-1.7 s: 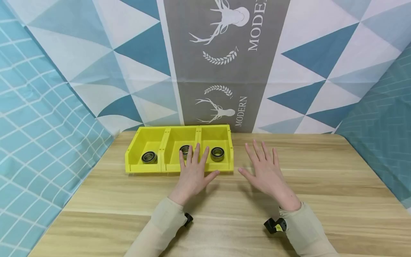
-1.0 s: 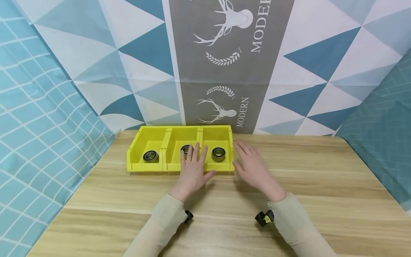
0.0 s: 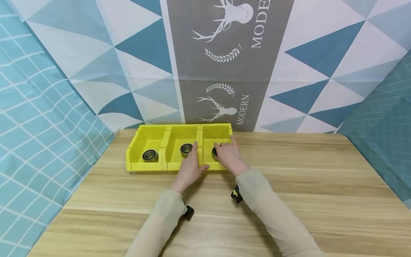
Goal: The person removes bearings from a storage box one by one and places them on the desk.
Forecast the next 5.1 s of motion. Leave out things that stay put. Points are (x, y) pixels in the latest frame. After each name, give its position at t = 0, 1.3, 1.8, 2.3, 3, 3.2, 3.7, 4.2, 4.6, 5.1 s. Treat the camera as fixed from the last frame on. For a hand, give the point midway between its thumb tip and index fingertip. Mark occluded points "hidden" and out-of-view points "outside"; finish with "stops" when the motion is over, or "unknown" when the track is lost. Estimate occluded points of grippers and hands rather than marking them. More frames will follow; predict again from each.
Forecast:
black and silver ring bearing: (216, 151) (218, 149) (219, 149) (221, 149) (227, 150) (232, 151) (242, 151) (245, 153) (246, 160) (245, 168)
right hand: (210, 152) (210, 149) (212, 150) (215, 150) (221, 149) (225, 150) (235, 149) (238, 152) (237, 160) (238, 171)

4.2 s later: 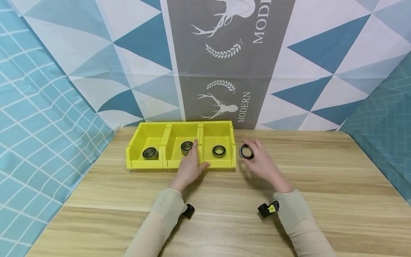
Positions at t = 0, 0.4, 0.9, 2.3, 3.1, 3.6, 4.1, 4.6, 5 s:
black and silver ring bearing: (247, 151) (247, 158) (246, 166) (244, 173) stops
right hand: (239, 150) (238, 158) (239, 169) (237, 177) stops

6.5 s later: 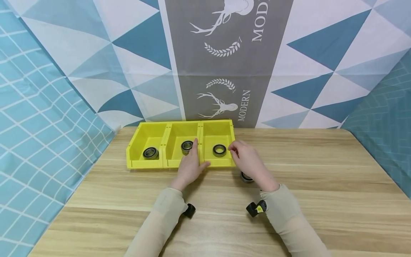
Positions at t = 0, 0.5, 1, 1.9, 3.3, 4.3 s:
right hand: (227, 152) (212, 152) (208, 151) (207, 150) (210, 152) (205, 150)

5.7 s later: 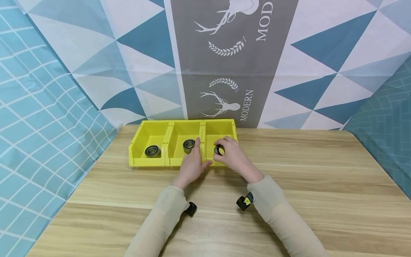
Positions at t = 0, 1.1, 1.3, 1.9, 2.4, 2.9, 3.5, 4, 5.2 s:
black and silver ring bearing: (220, 150) (224, 163) (224, 166) (223, 174) (222, 179) (221, 182) (221, 183) (222, 183) (225, 184)
right hand: (211, 150) (216, 165) (215, 169) (215, 179) (215, 185) (216, 188) (215, 189) (212, 184) (234, 147)

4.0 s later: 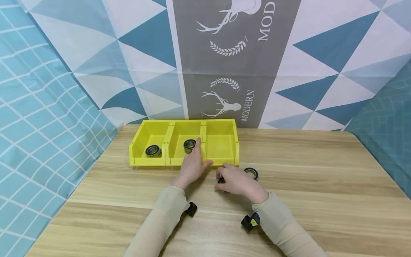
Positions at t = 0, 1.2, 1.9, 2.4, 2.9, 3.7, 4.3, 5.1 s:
left hand: (202, 150) (202, 150) (191, 140) (190, 142) (190, 144) (189, 145) stops
right hand: (212, 184) (234, 147) stops

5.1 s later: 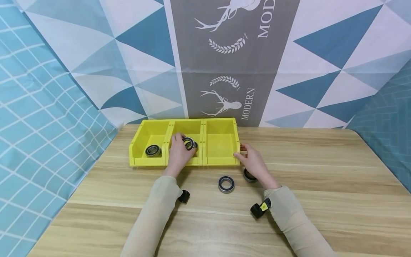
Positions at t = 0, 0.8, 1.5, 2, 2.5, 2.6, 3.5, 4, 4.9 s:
black and silver ring bearing: (187, 143) (190, 148) (191, 156) (195, 163) (200, 169) (200, 171) (203, 179) stops
left hand: (186, 144) (188, 148) (191, 157) (195, 164) (200, 172) (200, 173) (202, 183) stops

